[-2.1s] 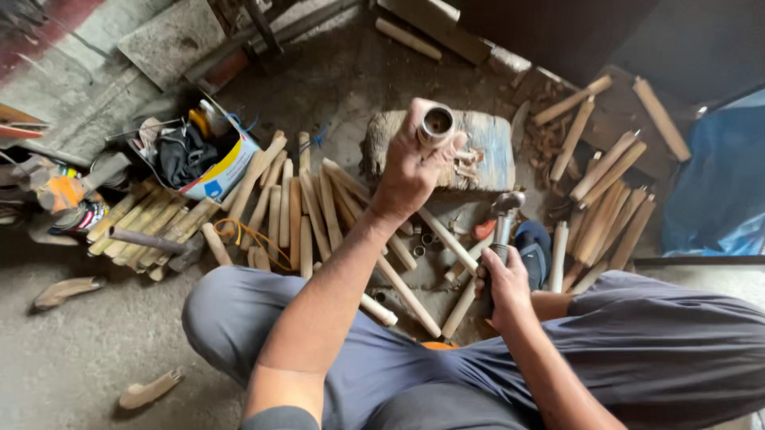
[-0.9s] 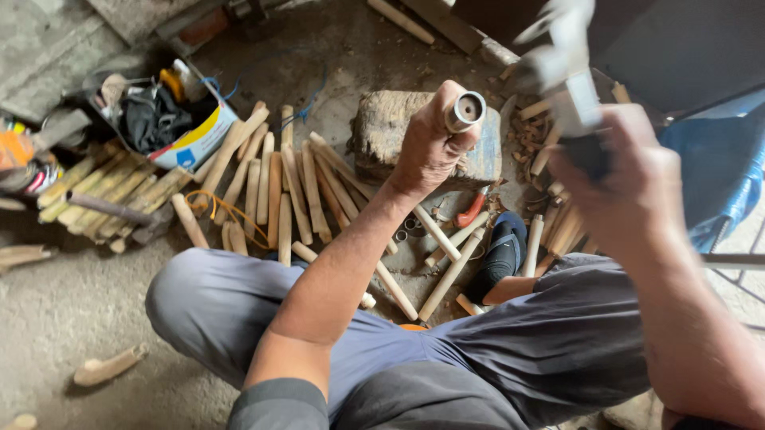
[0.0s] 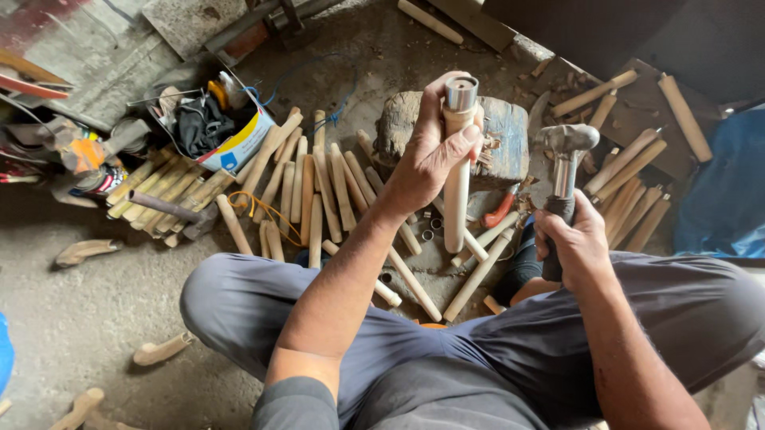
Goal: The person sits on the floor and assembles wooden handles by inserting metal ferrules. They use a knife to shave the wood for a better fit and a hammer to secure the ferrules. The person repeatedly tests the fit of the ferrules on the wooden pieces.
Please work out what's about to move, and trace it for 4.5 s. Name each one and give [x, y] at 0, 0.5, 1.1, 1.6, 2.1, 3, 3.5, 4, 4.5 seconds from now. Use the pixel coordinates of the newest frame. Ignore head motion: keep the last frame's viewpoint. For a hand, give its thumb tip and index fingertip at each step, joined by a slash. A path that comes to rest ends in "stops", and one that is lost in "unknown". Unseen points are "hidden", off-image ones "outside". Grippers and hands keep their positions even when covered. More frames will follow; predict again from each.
ball-peen hammer: [564, 185] [603, 168] [536, 104] [537, 115] [538, 112] [579, 159] [580, 160] [560, 142] [519, 116]
wooden handle with metal ferrule: [457, 167] [469, 101] [478, 105] [481, 108] [474, 114] [440, 164] [445, 164] [454, 104] [455, 117]
left hand: [471, 136]/[466, 89] [494, 104]/[480, 92] [503, 92]/[492, 98] [502, 93]/[490, 100] [499, 96]/[488, 100] [455, 134]/[439, 87] [449, 136]/[457, 84] [483, 94]/[469, 106] [477, 101]/[472, 102]
right hand: [537, 214]/[546, 209] [554, 207]/[570, 184] [562, 141]/[578, 121] [565, 140]/[584, 123] [549, 160]/[572, 129] [545, 194]/[560, 181] [544, 197]/[560, 183] [545, 181]/[563, 162] [525, 155]/[535, 127]

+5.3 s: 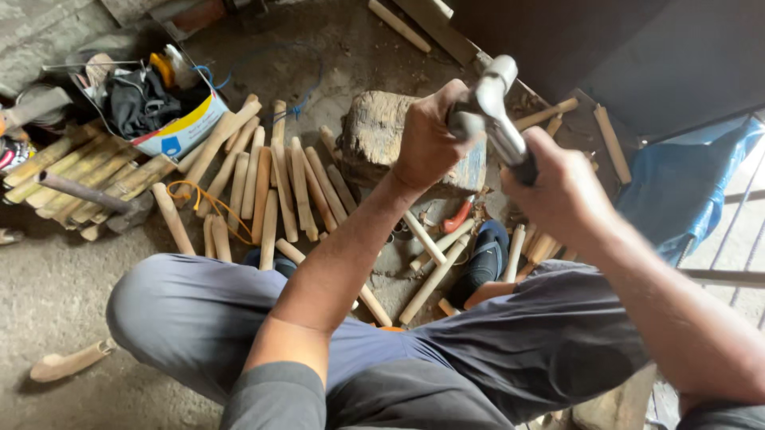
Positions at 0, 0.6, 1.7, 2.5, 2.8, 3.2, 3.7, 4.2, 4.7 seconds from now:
ball-peen hammer: [506, 135] [562, 153] [545, 186] [539, 144] [506, 162] [522, 152] [507, 147] [431, 157] [444, 161]
wooden handle with metal ferrule: [457, 123] [443, 102] [443, 172] [459, 154] [455, 139] [457, 141] [397, 185] [405, 219] [403, 208]
left hand: [477, 119]/[469, 122] [466, 107]/[445, 88] [458, 146]/[454, 110] [480, 137]/[474, 132] [478, 139]/[474, 139] [486, 139]/[478, 141] [427, 164]/[410, 144] [406, 168]/[403, 135] [380, 163]/[377, 115]
right hand: [505, 177]/[516, 152] [526, 189]/[541, 178] [515, 215]/[524, 204] [521, 174]/[542, 151] [527, 183]/[545, 162] [521, 192]/[534, 167] [484, 172]/[504, 163] [426, 181]/[439, 163] [413, 243]/[391, 230]

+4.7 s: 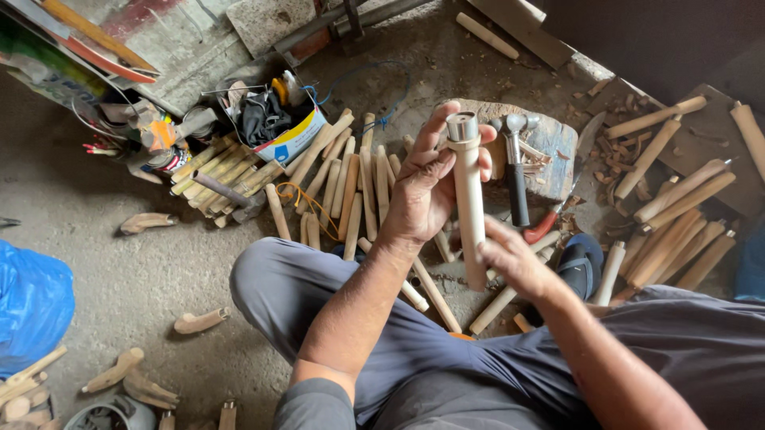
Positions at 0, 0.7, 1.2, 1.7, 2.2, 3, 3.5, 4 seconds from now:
wooden handle with metal ferrule: [469, 198] [478, 189] [475, 195] [470, 197] [472, 197] [473, 198] [508, 185] [471, 178]
left hand: [449, 153]/[451, 106] [461, 172]/[465, 119] [461, 174]/[471, 127] [454, 176]/[465, 122] [451, 186]/[462, 118] [470, 172]/[470, 132] [458, 162]/[468, 141] [463, 152]/[472, 125]
right hand: [480, 235]/[461, 221] [467, 254]/[470, 230] [467, 255]/[475, 224] [467, 257]/[475, 230] [469, 263]/[471, 241] [479, 255]/[466, 243] [477, 241]/[485, 232] [489, 232]/[493, 211]

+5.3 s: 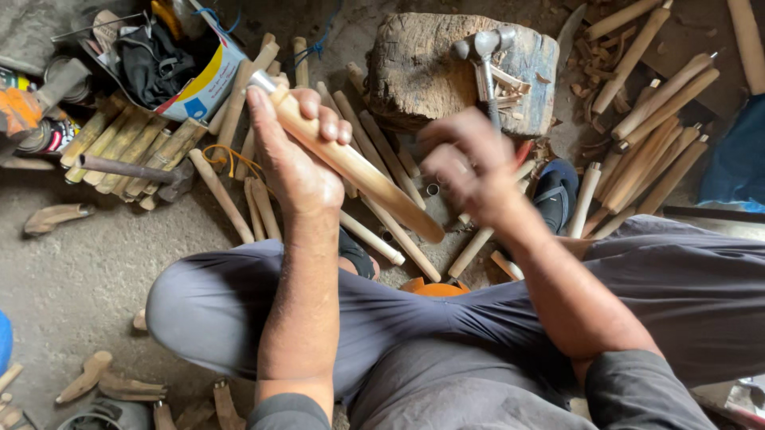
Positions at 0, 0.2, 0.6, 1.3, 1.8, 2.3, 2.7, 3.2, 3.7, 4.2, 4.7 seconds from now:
wooden handle with metal ferrule: [344, 158] [335, 131] hidden hidden hidden hidden hidden hidden hidden hidden hidden
wooden handle with brown bark patch: [377, 116] [377, 116] [377, 116] [377, 116] [377, 116] [356, 95] [365, 122] hidden [430, 129] [399, 101] [532, 87]
left hand: [242, 94]/[285, 84] [245, 84]/[276, 61] [344, 123]/[345, 122] [398, 133]/[396, 131] [398, 77]/[380, 68] [372, 86]/[359, 87] [389, 81]/[365, 45] [387, 93]/[375, 23] [368, 82]/[366, 68] [299, 87]/[340, 52] [371, 104]/[389, 76]
right hand: [455, 157]/[453, 136] [405, 207]/[400, 157] [570, 166]/[595, 135] [469, 70]/[460, 30] [442, 52]/[436, 30] [433, 64]/[431, 44] [423, 71]/[427, 59] [412, 207]/[395, 186] [388, 233]/[388, 220] [389, 228]/[380, 204] [416, 161]/[424, 125]

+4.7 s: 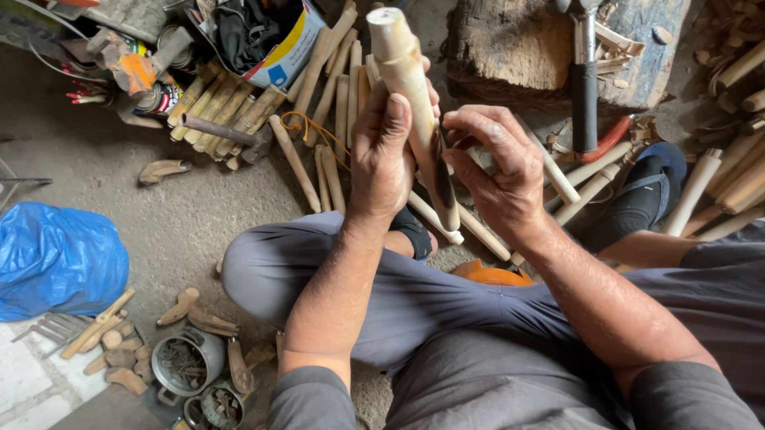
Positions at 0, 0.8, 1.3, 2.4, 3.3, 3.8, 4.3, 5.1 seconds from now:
wooden handle with brown bark patch: [420, 119] [391, 174] [350, 194] hidden hidden outside [677, 8] [718, 3]
long knife with red handle: [628, 119] [628, 119] [628, 119] [628, 119] [747, 66] hidden [510, 9] [524, 9]
left hand: [395, 102]/[419, 72] [374, 80]/[409, 52] [353, 81]/[397, 52] [446, 26]/outside [460, 91]/[426, 43] [480, 116]/[435, 66] [480, 130]/[428, 86] [478, 122]/[420, 77]
right hand: [445, 155]/[451, 120] [493, 173]/[503, 178] [568, 131]/[562, 134] [609, 141]/[648, 133] [657, 135]/[681, 130] [690, 125]/[705, 110] [523, 172]/[529, 152] [531, 168]/[537, 147]

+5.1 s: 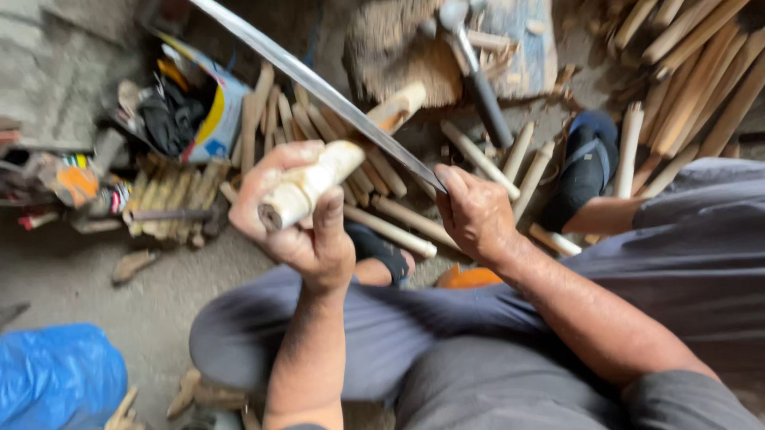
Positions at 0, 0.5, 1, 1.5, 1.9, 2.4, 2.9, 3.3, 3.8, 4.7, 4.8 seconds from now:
wooden handle with brown bark patch: [347, 153] [345, 157] [342, 170] [347, 152] [352, 156] [365, 165] [361, 166] [307, 130] [326, 143] [377, 143] [375, 147]
long knife with red handle: [332, 98] [293, 127] [353, 105] [274, 107] [329, 94] [412, 94] [335, 118] [532, 73] [481, 166] stops
left hand: [337, 197]/[273, 176] [332, 205]/[278, 175] [325, 201]/[272, 176] [336, 203]/[281, 168] [345, 212]/[297, 179] [355, 226]/[322, 193] [355, 221]/[318, 189] [327, 124]/[285, 102] [299, 125]/[313, 99] [374, 145]/[372, 124] [368, 142]/[374, 125]
right hand: [447, 187]/[444, 169] [440, 203]/[434, 184] [440, 192]/[438, 175] [444, 201]/[436, 180] [446, 191]/[443, 178] [454, 190]/[455, 184] [445, 206]/[441, 187] [537, 107]/[538, 102] [581, 100]/[589, 101] [402, 212]/[400, 193] [401, 214]/[397, 198]

